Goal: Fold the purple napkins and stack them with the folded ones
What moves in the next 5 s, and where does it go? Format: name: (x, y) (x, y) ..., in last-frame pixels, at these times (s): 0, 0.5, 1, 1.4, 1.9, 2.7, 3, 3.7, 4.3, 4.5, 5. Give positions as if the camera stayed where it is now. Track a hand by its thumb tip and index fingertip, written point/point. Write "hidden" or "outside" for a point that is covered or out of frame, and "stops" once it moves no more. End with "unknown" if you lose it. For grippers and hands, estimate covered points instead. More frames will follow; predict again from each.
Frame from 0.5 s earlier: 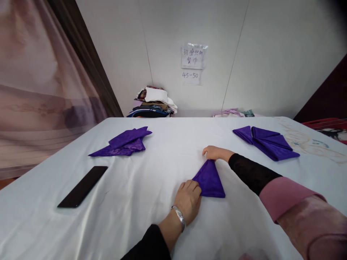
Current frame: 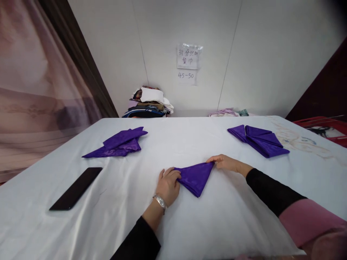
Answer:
left hand: (176, 182)/(182, 179) (182, 177)/(181, 176) (179, 170)/(179, 170) (179, 169)/(180, 169) (176, 168)/(178, 168) (186, 186)/(180, 175) (167, 170)/(170, 166) (192, 192)/(192, 174) (189, 193)/(192, 174) (189, 193)/(191, 174) (191, 194)/(192, 174)
right hand: (217, 167)/(206, 164) (213, 166)/(215, 169) (214, 164)/(215, 167) (215, 172)/(211, 162) (196, 192)/(191, 172) (206, 184)/(202, 166) unknown

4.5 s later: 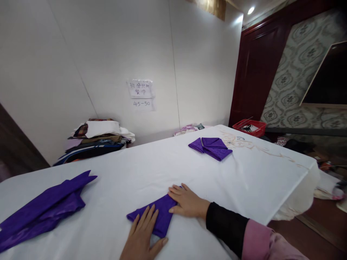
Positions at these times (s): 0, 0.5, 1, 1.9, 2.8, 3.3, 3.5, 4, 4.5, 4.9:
purple napkin folded into a triangle: (160, 212) (159, 212) (159, 217) (157, 213) (154, 178) (156, 188) (155, 188) (158, 187) stops
left hand: (161, 237)/(159, 210) (163, 239)/(160, 211) (156, 235)/(153, 212) (153, 236)/(153, 217) (143, 186)/(149, 179) (150, 197)/(149, 188) stops
right hand: (170, 212)/(167, 192) (163, 237)/(158, 208) (169, 241)/(159, 214) (171, 219)/(157, 219) (163, 178)/(153, 180) (167, 194)/(158, 190) (160, 190)/(157, 183) (168, 176)/(169, 167) (164, 184)/(164, 174) (169, 181)/(168, 175)

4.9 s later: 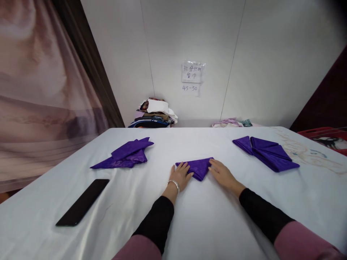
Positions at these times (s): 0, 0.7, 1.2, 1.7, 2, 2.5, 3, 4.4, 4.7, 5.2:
left hand: (193, 173)/(191, 166) (186, 173)/(192, 167) (188, 170)/(193, 169) (186, 170)/(190, 168) (182, 167)/(184, 166) (181, 167)/(182, 164) (177, 170)/(182, 163) (173, 168)/(179, 164) (185, 172)/(192, 169) (200, 181)/(203, 171)
right hand: (210, 167)/(209, 161) (201, 179)/(197, 175) (200, 178)/(196, 176) (199, 178)/(194, 178) (199, 179)/(194, 179) (202, 179)/(197, 179) (205, 179)/(201, 180) (204, 178)/(198, 175) (204, 178)/(197, 176) (204, 178)/(200, 179)

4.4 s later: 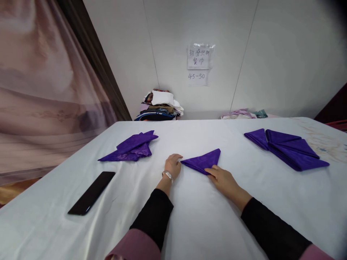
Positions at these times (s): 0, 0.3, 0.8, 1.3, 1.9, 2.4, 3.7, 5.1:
left hand: (177, 162)/(183, 158) (189, 167)/(197, 164) (206, 177)/(209, 167) (213, 186)/(210, 170) (212, 186)/(211, 170) (212, 186)/(211, 170) (189, 166)/(193, 161) (180, 162)/(182, 162)
right hand: (210, 175)/(203, 170) (210, 175)/(203, 172) (210, 175)/(205, 174) (223, 156)/(220, 154) (219, 150)/(218, 151) (216, 152)/(213, 148) (199, 175)/(200, 162) unknown

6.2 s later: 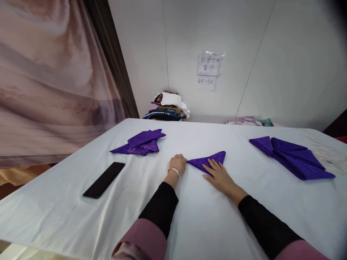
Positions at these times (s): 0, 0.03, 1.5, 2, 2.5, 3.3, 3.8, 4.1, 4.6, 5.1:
left hand: (185, 161)/(188, 163) (185, 161)/(188, 163) (199, 167)/(188, 157) (212, 179)/(203, 163) (213, 180)/(203, 164) (213, 179)/(204, 163) (210, 177)/(202, 162) (209, 177)/(201, 162) (207, 177)/(201, 163) (203, 175)/(200, 162)

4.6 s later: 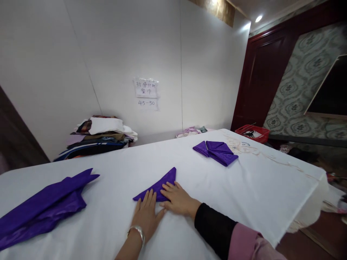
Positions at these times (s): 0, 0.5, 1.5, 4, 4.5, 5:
purple napkin folded into a triangle: (160, 188) (160, 187) (159, 189) (166, 183) (170, 194) (167, 193)
left hand: (164, 208)/(155, 193) (158, 208)/(154, 193) (140, 198)/(142, 198) unknown
right hand: (160, 206)/(159, 191) (157, 213)/(155, 196) (160, 209)/(155, 200) (171, 187)/(167, 174) (178, 197)/(171, 180) (172, 199)/(168, 188)

